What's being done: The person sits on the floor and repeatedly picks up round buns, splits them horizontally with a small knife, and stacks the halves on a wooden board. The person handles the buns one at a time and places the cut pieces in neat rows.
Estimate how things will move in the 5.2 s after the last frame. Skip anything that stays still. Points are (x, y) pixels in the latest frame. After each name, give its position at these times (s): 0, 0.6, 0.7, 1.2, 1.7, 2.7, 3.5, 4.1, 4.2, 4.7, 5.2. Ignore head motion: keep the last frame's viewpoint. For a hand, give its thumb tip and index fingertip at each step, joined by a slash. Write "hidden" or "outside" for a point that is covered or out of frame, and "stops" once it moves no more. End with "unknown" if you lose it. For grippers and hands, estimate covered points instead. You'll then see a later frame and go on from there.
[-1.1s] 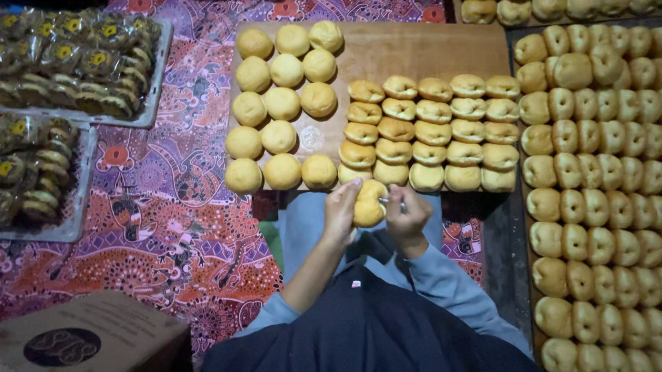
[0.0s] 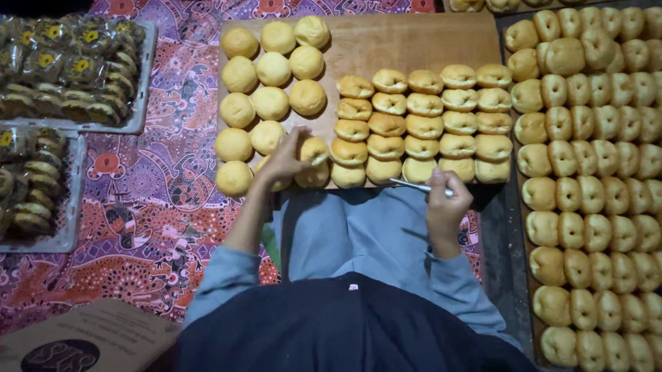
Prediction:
small metal knife: (416, 186) (453, 200) (450, 198) (390, 183) (371, 209) hidden (342, 179) (388, 186) (397, 188) (441, 194) (463, 194)
round golden bun: (307, 97) (311, 92) (311, 89) (330, 151) (342, 198) (329, 190) (325, 192) (323, 190) (323, 194) (306, 139) (323, 122)
left hand: (312, 163)/(308, 133) (306, 90)/(289, 78) (314, 93)/(287, 71) (317, 146)/(314, 131) (346, 186)/(346, 170) (325, 173)/(326, 165) (314, 173)/(320, 167) (343, 205)/(315, 173) (341, 213)/(316, 174) (300, 150)/(312, 126) (309, 133)/(328, 113)
right hand: (436, 172)/(429, 186) (479, 186)/(466, 199) (474, 186)/(462, 199) (398, 185)/(398, 181) (370, 195)/(375, 202) (340, 163)/(348, 173) (333, 163)/(337, 172) (330, 164)/(332, 167) (331, 165)/(334, 165) (463, 176)/(457, 187) (485, 180)/(476, 192)

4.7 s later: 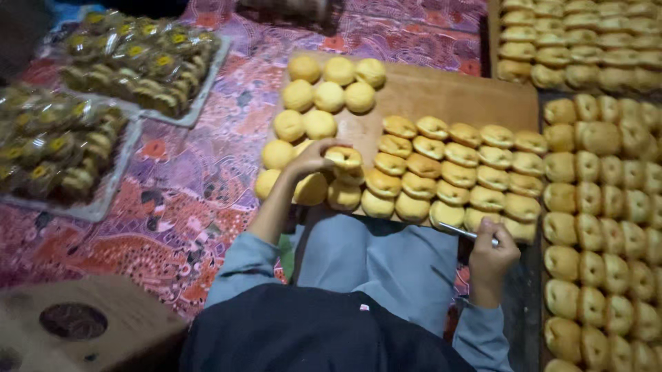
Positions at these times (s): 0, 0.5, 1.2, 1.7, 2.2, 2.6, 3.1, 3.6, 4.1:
small metal knife: (462, 232) (482, 239) (443, 212) (409, 191) hidden hidden hidden (437, 200) (477, 222)
round golden bun: (343, 158) (360, 148) stops
round pale yellow bun: (359, 97) (359, 97) (369, 109) (370, 177) (396, 212) (394, 207) (385, 211) (365, 164) (363, 133)
left hand: (334, 167)/(350, 148) (344, 155)/(365, 141) (370, 103)/(354, 90) (364, 163)/(371, 150) (394, 185)/(404, 185) (392, 188)/(399, 183) (388, 195)/(390, 190) (369, 177)/(371, 147) (362, 132)/(372, 118)
right hand: (487, 219)/(479, 229) (506, 229)/(495, 239) (458, 204)/(452, 209) (421, 191)/(421, 192) (422, 198)/(420, 206) (423, 192)/(422, 201) (407, 194)/(409, 205) (454, 188)/(452, 187) (496, 214)/(490, 219)

